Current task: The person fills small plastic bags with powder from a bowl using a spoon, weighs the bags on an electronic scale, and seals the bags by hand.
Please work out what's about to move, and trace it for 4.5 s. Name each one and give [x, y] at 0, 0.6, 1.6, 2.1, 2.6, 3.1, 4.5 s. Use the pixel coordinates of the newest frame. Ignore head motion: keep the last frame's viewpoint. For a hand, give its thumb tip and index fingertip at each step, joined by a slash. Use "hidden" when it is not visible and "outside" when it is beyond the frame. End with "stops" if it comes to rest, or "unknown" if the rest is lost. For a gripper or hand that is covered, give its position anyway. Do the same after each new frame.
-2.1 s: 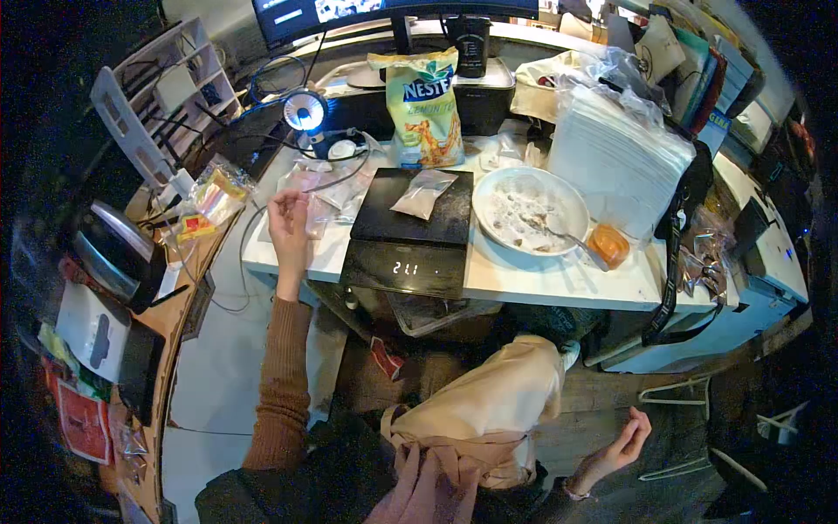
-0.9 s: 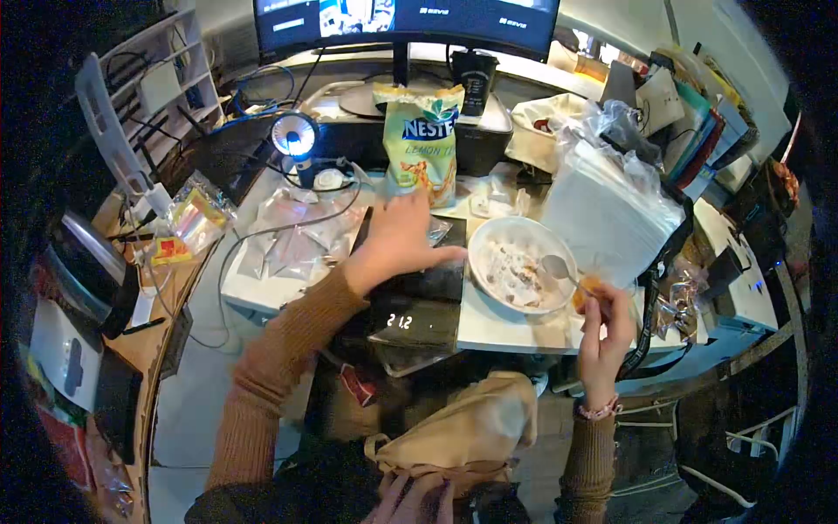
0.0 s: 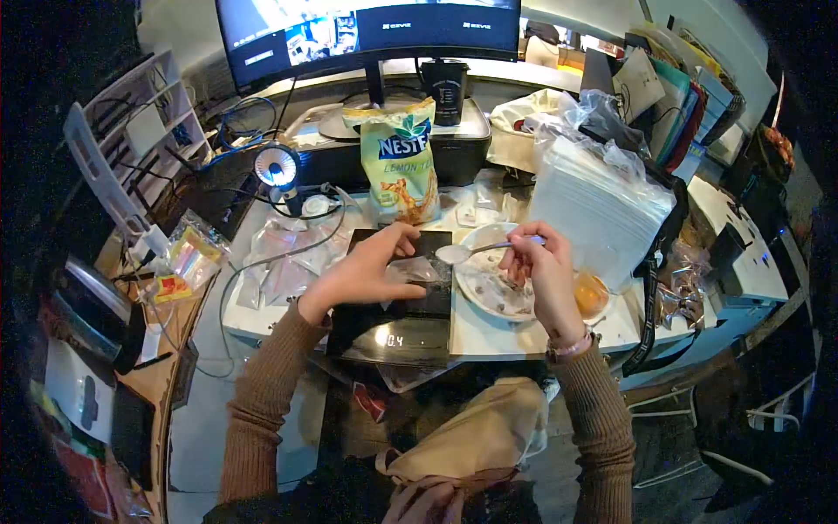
metal spoon: [486, 248] [488, 231] [463, 240] [466, 242] [462, 256] [463, 251] [542, 297]
small clear zip bag: [411, 271] [404, 259] [426, 265] [421, 269] [419, 270] [424, 256] [410, 264]
left hand: [418, 282]/[413, 239] [429, 272]/[412, 238] [437, 295]/[436, 242] [416, 301]/[403, 242] [411, 301]/[396, 250] [436, 281]/[428, 245] [420, 282]/[392, 248]
right hand: [521, 236]/[514, 236] [527, 218]/[520, 220] [473, 224]/[472, 230] [475, 223]/[473, 229] [471, 240]/[466, 244] [481, 236]/[476, 239] [579, 334]/[591, 309]

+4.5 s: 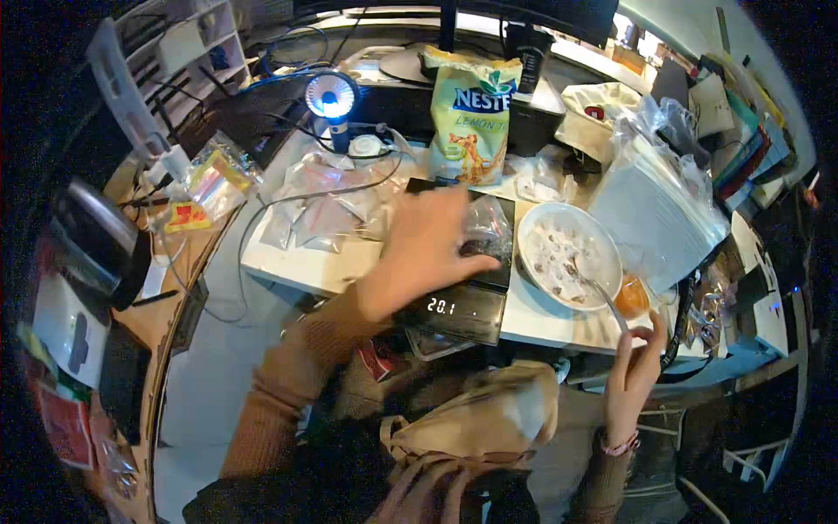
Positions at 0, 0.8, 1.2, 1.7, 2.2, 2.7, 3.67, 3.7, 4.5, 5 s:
small clear zip bag: [482, 227] [500, 233] [448, 375] [411, 490] [298, 424] [330, 166] [323, 221] stops
Nestea lemon tea pouch: [471, 119] [471, 119] [471, 119] [471, 119] [471, 119] [471, 119] [471, 119] [471, 119] [466, 113] [523, 123]
left hand: [489, 248]/[465, 206] [493, 213]/[481, 208] [432, 378]/[425, 372] [404, 488]/[398, 484] [262, 386]/[270, 369] [319, 120]/[308, 124] [302, 206]/[305, 225] [302, 206]/[304, 225] [259, 208]/[280, 228] [267, 206]/[283, 227]
right hand: [630, 334]/[644, 312] [519, 254]/[526, 238] [474, 365]/[477, 354] [439, 487]/[436, 494] [601, 447]/[601, 447] [636, 461]/[634, 457] [559, 186]/[548, 170] [553, 183]/[544, 169] [437, 159]/[430, 161] [444, 162]/[448, 162]

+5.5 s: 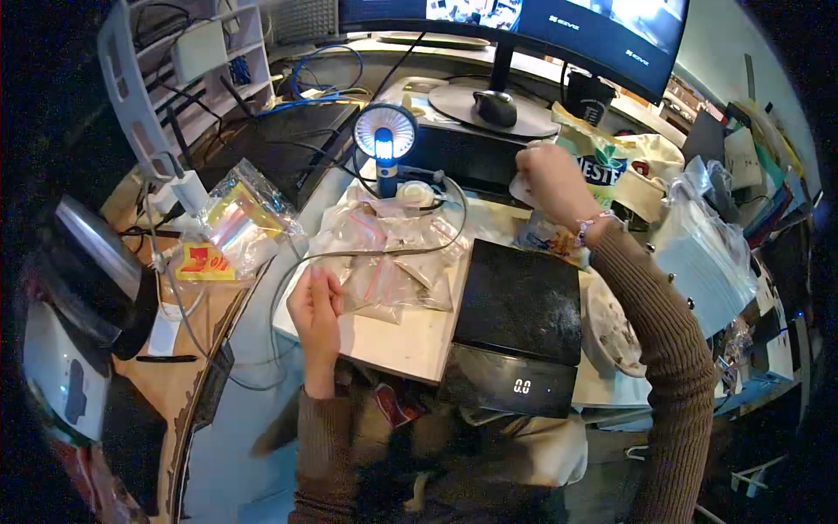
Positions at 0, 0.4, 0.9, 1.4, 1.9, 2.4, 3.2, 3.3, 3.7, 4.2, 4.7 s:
small clear zip bag: [522, 190] [583, 407] [492, 520] [531, 520] [502, 510] [505, 510] [496, 498] [498, 494] [491, 521] [484, 511] [481, 510]
left hand: [315, 266]/[336, 290] [310, 299]/[332, 312] [492, 509]/[495, 502] outside/[520, 512] [503, 514]/[501, 520] [488, 503]/[483, 503] [480, 491]/[469, 490] [492, 505]/[481, 504] [490, 518]/[487, 515] [476, 511]/[465, 509] [475, 505]/[467, 507]
right hand: [528, 172]/[534, 171] [615, 395]/[620, 388] outside/[520, 513] [544, 508]/[548, 506] [511, 522]/[512, 518] [509, 513]/[515, 512] [499, 509]/[507, 512] [492, 507]/[502, 509] [495, 520]/[497, 518] [494, 510]/[500, 510] [486, 511]/[494, 509]

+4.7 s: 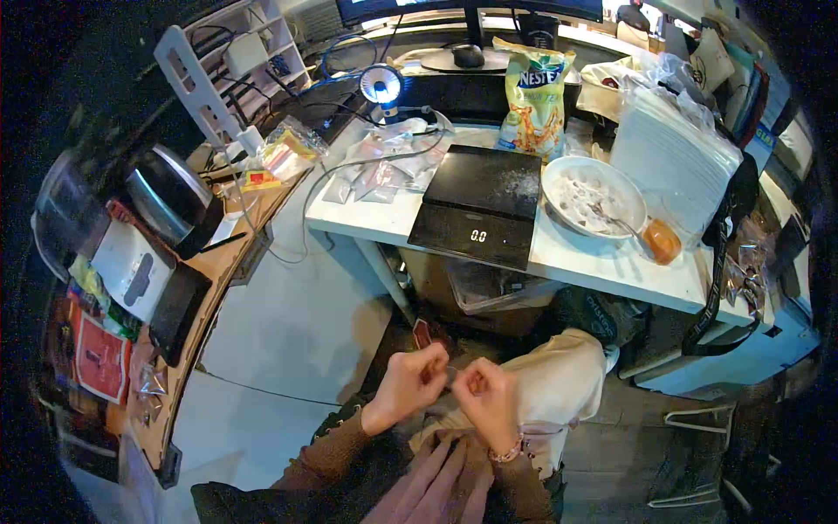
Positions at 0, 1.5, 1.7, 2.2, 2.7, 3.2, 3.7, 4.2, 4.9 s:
metal spoon: [619, 223] [619, 223] [619, 223] [622, 223] [633, 217] [621, 202] [609, 219] [668, 224] [627, 219]
small clear zip bag: [449, 376] [477, 402] [478, 373] [427, 134] [445, 105] [447, 115] [501, 139] [553, 167] [542, 125]
left hand: [443, 368]/[433, 365] [469, 409]/[479, 379] [485, 394]/[493, 366] [457, 152]/[449, 122] [470, 116]/[460, 99] [475, 125]/[467, 106] [560, 172]/[540, 159] [563, 180]/[549, 163] [555, 139]/[545, 132]
right hand: [455, 380]/[463, 379] [472, 418]/[455, 381] [475, 425]/[461, 374] [644, 248]/[651, 239] [660, 223]/[657, 221] [643, 202]/[641, 198] [625, 243]/[622, 236] [681, 217]/[674, 223] [660, 214]/[647, 218]

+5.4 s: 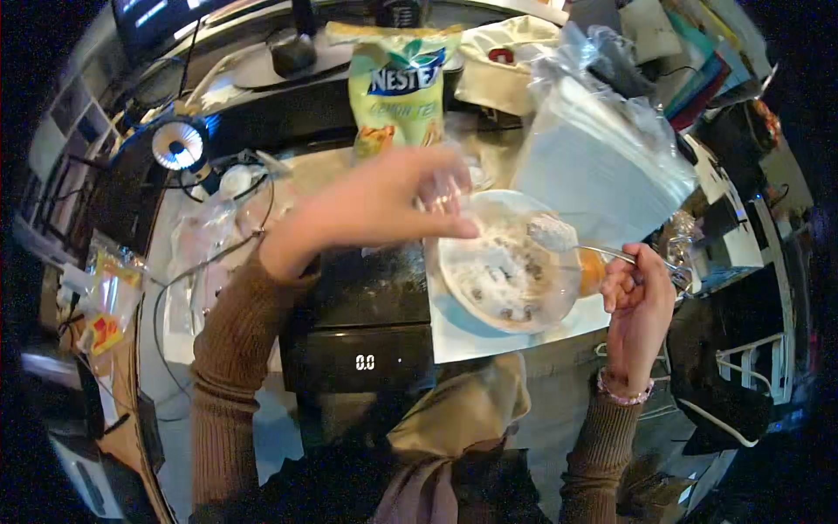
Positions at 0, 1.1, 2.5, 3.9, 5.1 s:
metal spoon: [596, 249] [688, 185] [554, 292] [706, 219] [586, 277]
small clear zip bag: [441, 196] [495, 182] [414, 187] [383, 185] [352, 252]
left hand: [472, 235]/[458, 195] [547, 220]/[542, 156] [464, 225]/[457, 153] [405, 140]/[392, 97] [235, 156]/[231, 152]
right hand: [651, 249]/[628, 245] [674, 219]/[649, 203] [593, 297]/[574, 295] [711, 227]/[697, 212] [650, 294]/[637, 281]

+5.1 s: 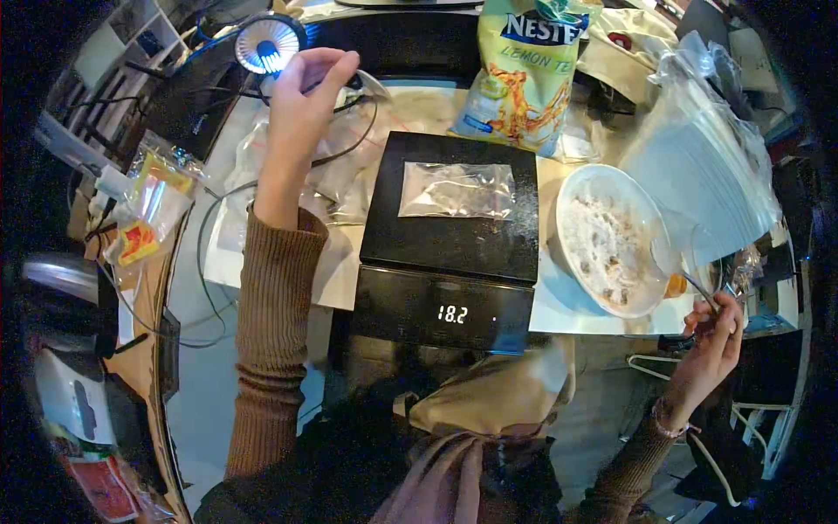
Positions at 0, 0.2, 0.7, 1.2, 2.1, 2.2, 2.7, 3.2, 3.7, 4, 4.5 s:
metal spoon: [687, 276] [688, 272] [660, 261] [656, 282] [669, 276] [675, 274] [667, 260] [668, 257] [671, 270] [664, 264] [618, 195]
small clear zip bag: [457, 191] [457, 191] [457, 191] [457, 191] [457, 191] [457, 191] [457, 191] [457, 191] [457, 191] [488, 190] [483, 171]
left hand: [349, 58]/[339, 58] [383, 72]/[371, 67] [381, 71]/[369, 68] [393, 80]/[378, 72] [478, 200]/[487, 119] [496, 237]/[516, 137] [494, 229]/[522, 133] [501, 214]/[524, 119] [457, 142]/[446, 26] [502, 230]/[519, 138] [514, 208]/[521, 98]
right hand: [729, 311]/[720, 295] [728, 303]/[718, 287] [691, 285]/[683, 273] [689, 298]/[674, 289] [711, 292]/[695, 284] [717, 289]/[701, 280] [717, 280]/[702, 272] [716, 275]/[700, 267] [716, 291]/[701, 278] [712, 282]/[697, 274] [693, 197]/[669, 194]

